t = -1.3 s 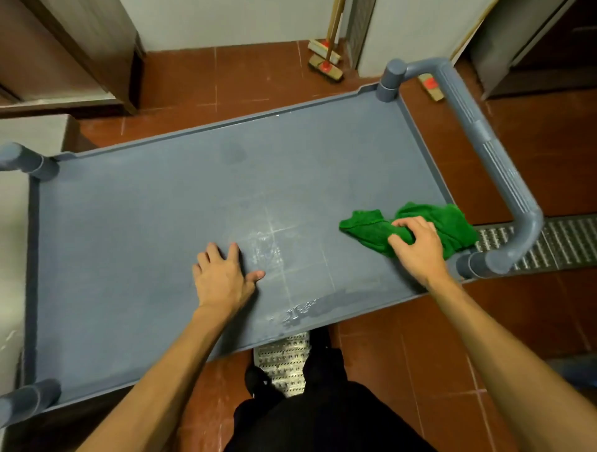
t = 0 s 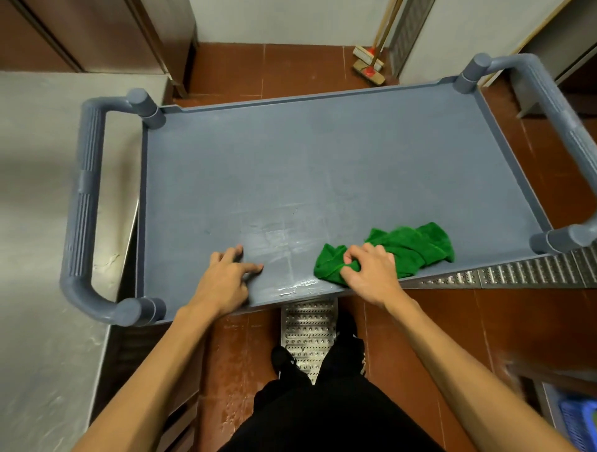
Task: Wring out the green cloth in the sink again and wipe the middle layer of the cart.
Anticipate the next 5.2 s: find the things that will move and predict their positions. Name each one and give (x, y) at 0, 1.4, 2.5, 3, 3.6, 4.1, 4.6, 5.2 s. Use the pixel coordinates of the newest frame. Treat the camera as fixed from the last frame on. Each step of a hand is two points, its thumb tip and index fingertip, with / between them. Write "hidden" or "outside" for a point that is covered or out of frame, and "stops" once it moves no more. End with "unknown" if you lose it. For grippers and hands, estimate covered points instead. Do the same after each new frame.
green cloth: (387, 253) (329, 207) (281, 271) (348, 275) (360, 342) (356, 341) (343, 390) (315, 352)
left hand: (239, 277)/(260, 262) (237, 278)/(238, 240) (239, 310)/(235, 283) (320, 304)/(315, 291) (360, 336)/(350, 328) (350, 365)/(335, 372) (336, 405)/(347, 376) (312, 357)/(303, 346)
right hand: (344, 268)/(346, 264) (313, 215)/(323, 186) (286, 291)/(258, 280) (360, 298)/(336, 268) (370, 367)/(372, 310) (379, 371)/(393, 351) (344, 411)/(331, 358) (325, 356)/(322, 344)

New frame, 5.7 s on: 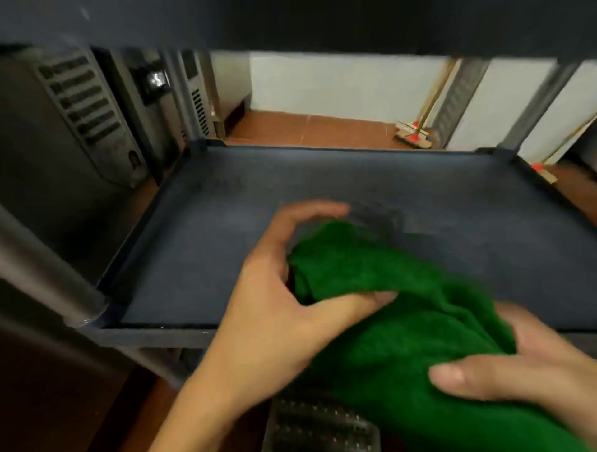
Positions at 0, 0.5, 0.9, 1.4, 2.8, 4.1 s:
green cloth: (410, 336) (537, 243) (486, 234) (455, 254) (388, 254) (294, 194)
left hand: (397, 310)/(354, 216) (347, 265)/(333, 238) (345, 279)/(345, 258) (329, 268)/(327, 245) (361, 305)/(323, 325) (282, 294)/(273, 323)

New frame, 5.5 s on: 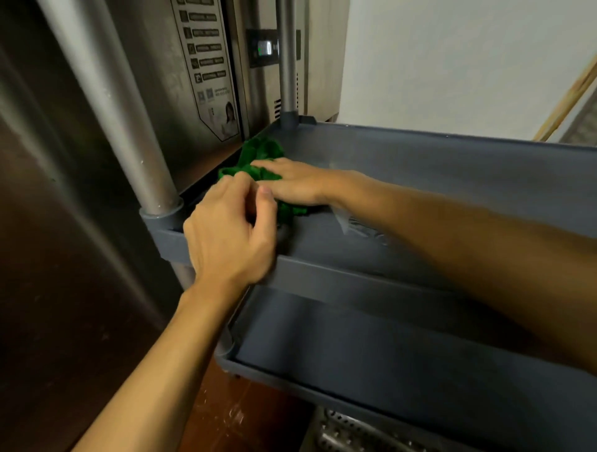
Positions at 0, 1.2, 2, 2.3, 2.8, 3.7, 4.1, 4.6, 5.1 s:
green cloth: (261, 172) (542, 247) (436, 229) (335, 209) (243, 199) (489, 244) outside outside (459, 188)
left hand: (263, 182)/(256, 203) (275, 212)/(261, 241) (366, 210)/(340, 263) (298, 194)/(285, 240) (209, 201)/(220, 232) (435, 221)/(406, 269) (441, 245)/(398, 285) (439, 241)/(408, 281) (251, 186)/(247, 233)
right hand: (250, 183)/(253, 163) (564, 252)/(543, 218) (401, 201)/(412, 165) (302, 188)/(313, 156) (203, 197)/(209, 179) (485, 248)/(470, 232) outside (580, 208)/outside (444, 161)/(468, 142)

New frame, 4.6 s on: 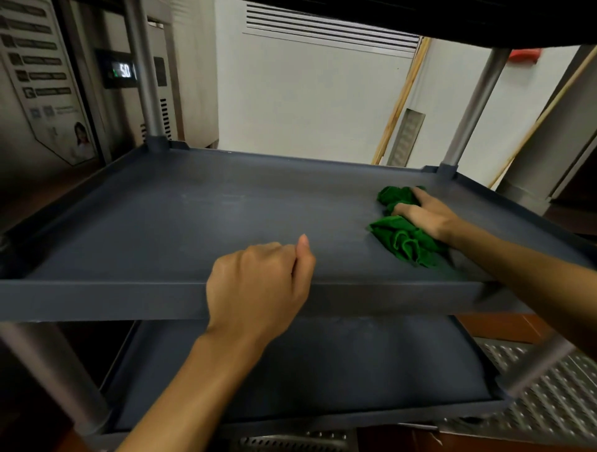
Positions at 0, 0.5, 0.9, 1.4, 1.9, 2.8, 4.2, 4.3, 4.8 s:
green cloth: (406, 228) (321, 200) (237, 186) (163, 215) (193, 235) (470, 243) (422, 208) (397, 211) (296, 216)
left hand: (300, 240)/(281, 277) (113, 210)/(115, 263) (106, 222)/(113, 273) (100, 218)/(111, 270) (142, 206)/(139, 260) (368, 220)/(339, 262) (360, 245)/(350, 267) (355, 246)/(345, 276) (369, 250)/(346, 277)
right hand: (391, 207)/(408, 189) (306, 180)/(322, 165) (221, 170)/(225, 156) (140, 194)/(134, 179) (183, 225)/(174, 199) (487, 232)/(467, 215) (418, 193)/(409, 183) (393, 196)/(384, 184) (296, 214)/(298, 194)

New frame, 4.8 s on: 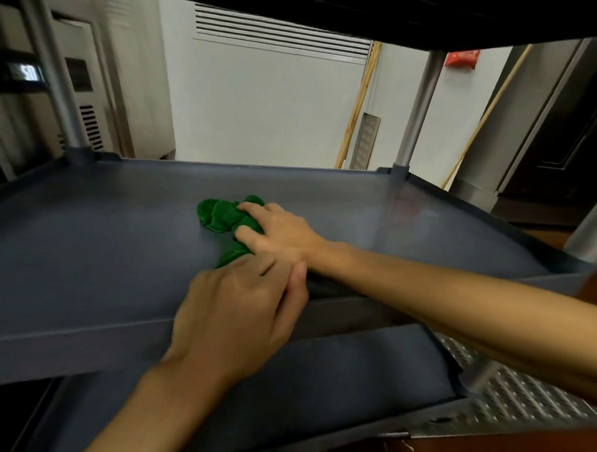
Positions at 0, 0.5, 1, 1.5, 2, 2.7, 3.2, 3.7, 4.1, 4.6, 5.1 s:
green cloth: (233, 228) (244, 249) (182, 216) (142, 184) (121, 204) (264, 208) (200, 229) (182, 228) (168, 205) (99, 194) (46, 224)
left hand: (298, 266)/(277, 298) (57, 246)/(33, 313) (58, 249)/(14, 326) (59, 251)/(23, 316) (54, 250)/(19, 322) (43, 247)/(28, 324) (41, 251)/(13, 330) (49, 252)/(21, 328) (52, 250)/(12, 325) (50, 250)/(13, 310) (21, 250)/(3, 314)
right hand: (230, 227)/(236, 204) (247, 297)/(242, 206) (156, 229)/(189, 179) (126, 178)/(141, 167) (112, 210)/(121, 188) (271, 158)/(272, 184) (158, 223)/(170, 182) (159, 243)/(181, 187) (148, 203)/(165, 165) (68, 180)/(85, 168) (6, 232)/(14, 195)

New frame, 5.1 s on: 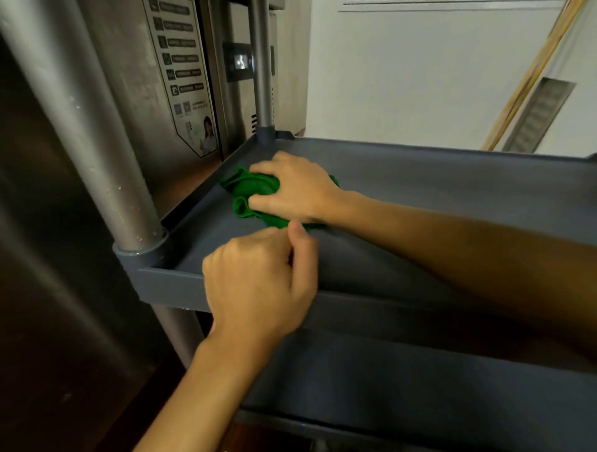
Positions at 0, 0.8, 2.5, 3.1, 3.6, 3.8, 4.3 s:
green cloth: (266, 194) (487, 252) hidden (563, 248) (473, 264) (488, 267) outside
left hand: (298, 219)/(285, 270) (439, 217)/(406, 281) unknown
right hand: (246, 198)/(246, 168) (496, 253)/(472, 208) unknown

